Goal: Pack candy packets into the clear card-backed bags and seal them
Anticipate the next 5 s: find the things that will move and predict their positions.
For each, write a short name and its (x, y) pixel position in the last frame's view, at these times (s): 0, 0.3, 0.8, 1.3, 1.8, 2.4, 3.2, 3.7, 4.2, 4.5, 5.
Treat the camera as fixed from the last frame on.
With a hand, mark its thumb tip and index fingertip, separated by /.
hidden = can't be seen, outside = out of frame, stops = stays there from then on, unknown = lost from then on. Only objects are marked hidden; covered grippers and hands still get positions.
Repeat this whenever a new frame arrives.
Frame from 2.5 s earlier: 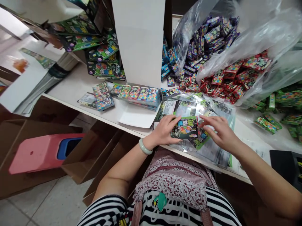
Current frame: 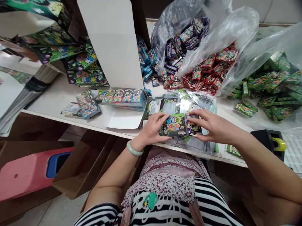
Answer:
clear bag with black and green card: (171, 126) (173, 126) (169, 123) (157, 122) (164, 122) (175, 132) (181, 135) (180, 134) (177, 131) (182, 148) (182, 156)
blue candy packet: hidden hidden hidden (149, 87) (205, 103) (197, 132) (200, 135) (199, 132) (193, 128) (192, 131) (185, 138)
left hand: (171, 138)/(170, 114) (173, 140)/(174, 115) (171, 139)/(168, 112) (161, 139)/(153, 109) (167, 135)/(163, 111) (175, 146)/(174, 121) (178, 148)/(179, 123) (178, 146)/(179, 123) (180, 145)/(175, 121) (182, 143)/(178, 130) (180, 150)/(176, 132)
right hand: (194, 134)/(185, 122) (193, 133)/(185, 121) (186, 113)/(181, 106) (151, 91)/(148, 88) (203, 96)/(202, 93) (193, 121)/(194, 123) (196, 115)/(194, 120) (198, 128)/(199, 122) (195, 127)/(195, 119) (194, 139)/(191, 129) (189, 142)/(185, 137)

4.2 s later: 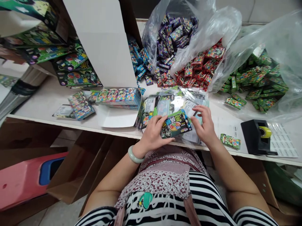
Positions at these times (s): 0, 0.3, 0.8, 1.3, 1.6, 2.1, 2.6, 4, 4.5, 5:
clear bag with black and green card: (172, 125) (176, 140) (176, 148) (175, 147) (175, 147) (175, 146) (174, 148) (181, 142) (179, 144) (176, 144)
blue candy packet: (186, 121) (186, 123) (179, 130) (177, 130) (178, 131) (178, 127) (178, 131) hidden hidden hidden
left hand: (175, 138)/(169, 115) (177, 135)/(172, 124) (175, 142)/(171, 126) (172, 142)/(169, 127) (169, 132)/(170, 131) (169, 128)/(170, 122) (176, 128)/(173, 128) (176, 126)/(177, 125) (178, 129)/(179, 129) (180, 129)/(176, 126)
right hand: (188, 119)/(188, 112) (188, 130)/(184, 122) (183, 134)/(179, 130) (188, 137)/(192, 126) (187, 134)/(186, 129) (187, 129)/(186, 123) (179, 128)/(184, 129) (233, 124)/(233, 125) (179, 126)/(183, 126) (177, 125)/(180, 122)

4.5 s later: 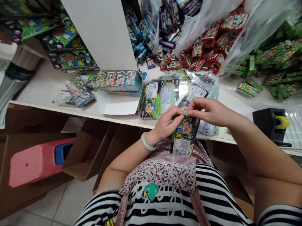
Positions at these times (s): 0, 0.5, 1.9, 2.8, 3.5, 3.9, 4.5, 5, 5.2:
clear bag with black and green card: (184, 134) (182, 133) (110, 75) stops
clear bag with black and green card: (193, 97) (193, 97) (189, 106) (202, 96) (194, 102) (186, 107) (186, 108) (186, 110) (186, 120)
left hand: (184, 117)/(184, 118) (185, 118)/(181, 114) (184, 121)/(186, 101) (188, 98)/(197, 85) (180, 101)/(181, 91) (177, 104)/(180, 99) (178, 120)/(182, 115) (177, 113)/(179, 106) (179, 109)/(179, 101)
right hand: (185, 114)/(189, 114) (182, 112)/(185, 110) (188, 101)/(192, 86) (211, 89)/(208, 90) (188, 102)/(185, 97) (189, 99)/(189, 93) (188, 109)/(197, 113) (188, 113)/(197, 118) (189, 123)/(191, 120)

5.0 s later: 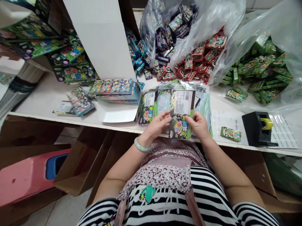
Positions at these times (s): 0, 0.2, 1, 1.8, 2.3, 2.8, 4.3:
clear bag with black and green card: (181, 115) (182, 124) (183, 137) (178, 140) (175, 141) (174, 142) (183, 140)
left hand: (174, 118)/(175, 112) (175, 114)/(175, 107) (176, 135)/(174, 111) (173, 118)/(172, 122) (170, 121)/(171, 117) (174, 121)/(169, 121) (178, 122)/(176, 122)
right hand: (184, 118)/(192, 122) (185, 127)/(187, 125) (196, 128)/(202, 115) (192, 121)/(192, 124) (189, 122)/(190, 119) (182, 123)/(184, 123) (220, 113)/(217, 111)

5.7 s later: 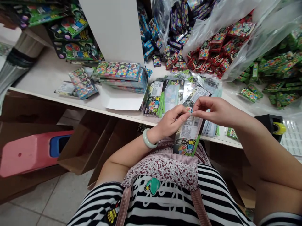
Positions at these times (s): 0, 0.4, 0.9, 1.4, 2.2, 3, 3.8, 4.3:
clear bag with black and green card: (189, 134) (188, 135) (175, 98) (174, 103) (174, 105) (181, 109) (181, 114) (175, 106)
green candy packet: (249, 95) (249, 95) (250, 92) (250, 92) (197, 98) (212, 108) (200, 116) hidden
left hand: (190, 115)/(188, 118) (193, 120)/(188, 113) (160, 89)/(157, 83) (164, 103)/(156, 94) (198, 103)/(195, 102) (178, 121)/(188, 95) (180, 125)/(185, 100) (177, 118)/(177, 91)
right hand: (188, 115)/(195, 115) (185, 113)/(190, 114) (249, 93)/(249, 92) (247, 91)/(248, 91) (192, 112)/(202, 89) (209, 120)/(215, 100) (197, 126)/(198, 104) (211, 81)/(210, 77)

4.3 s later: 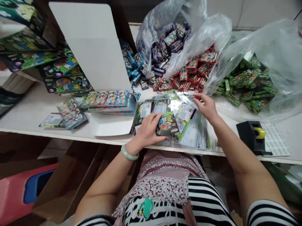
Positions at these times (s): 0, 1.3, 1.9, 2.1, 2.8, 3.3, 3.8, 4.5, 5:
clear bag with black and green card: (164, 126) (165, 125) (165, 124) (161, 123) (153, 119) (146, 114) (159, 117) (165, 124) (168, 124)
red candy packet: hidden (185, 124) (178, 122) (174, 120) hidden hidden hidden hidden hidden
purple candy packet: hidden hidden hidden hidden (151, 77) (154, 74) (184, 102) (187, 113) (180, 117)
left hand: (167, 137)/(163, 112) (167, 136)/(165, 112) (169, 135)/(164, 111) (167, 134)/(161, 110) (161, 133)/(148, 104) (155, 128)/(141, 101) (165, 129)/(155, 105) (170, 135)/(162, 112) (172, 137)/(165, 113)
right hand: (193, 99)/(191, 95) (182, 116)/(182, 114) (180, 115)/(179, 113) (176, 113)/(175, 110) (149, 78)/(151, 76) (151, 75)/(153, 71) (185, 97)/(183, 90) (189, 109)/(191, 98) (179, 118)/(175, 108)

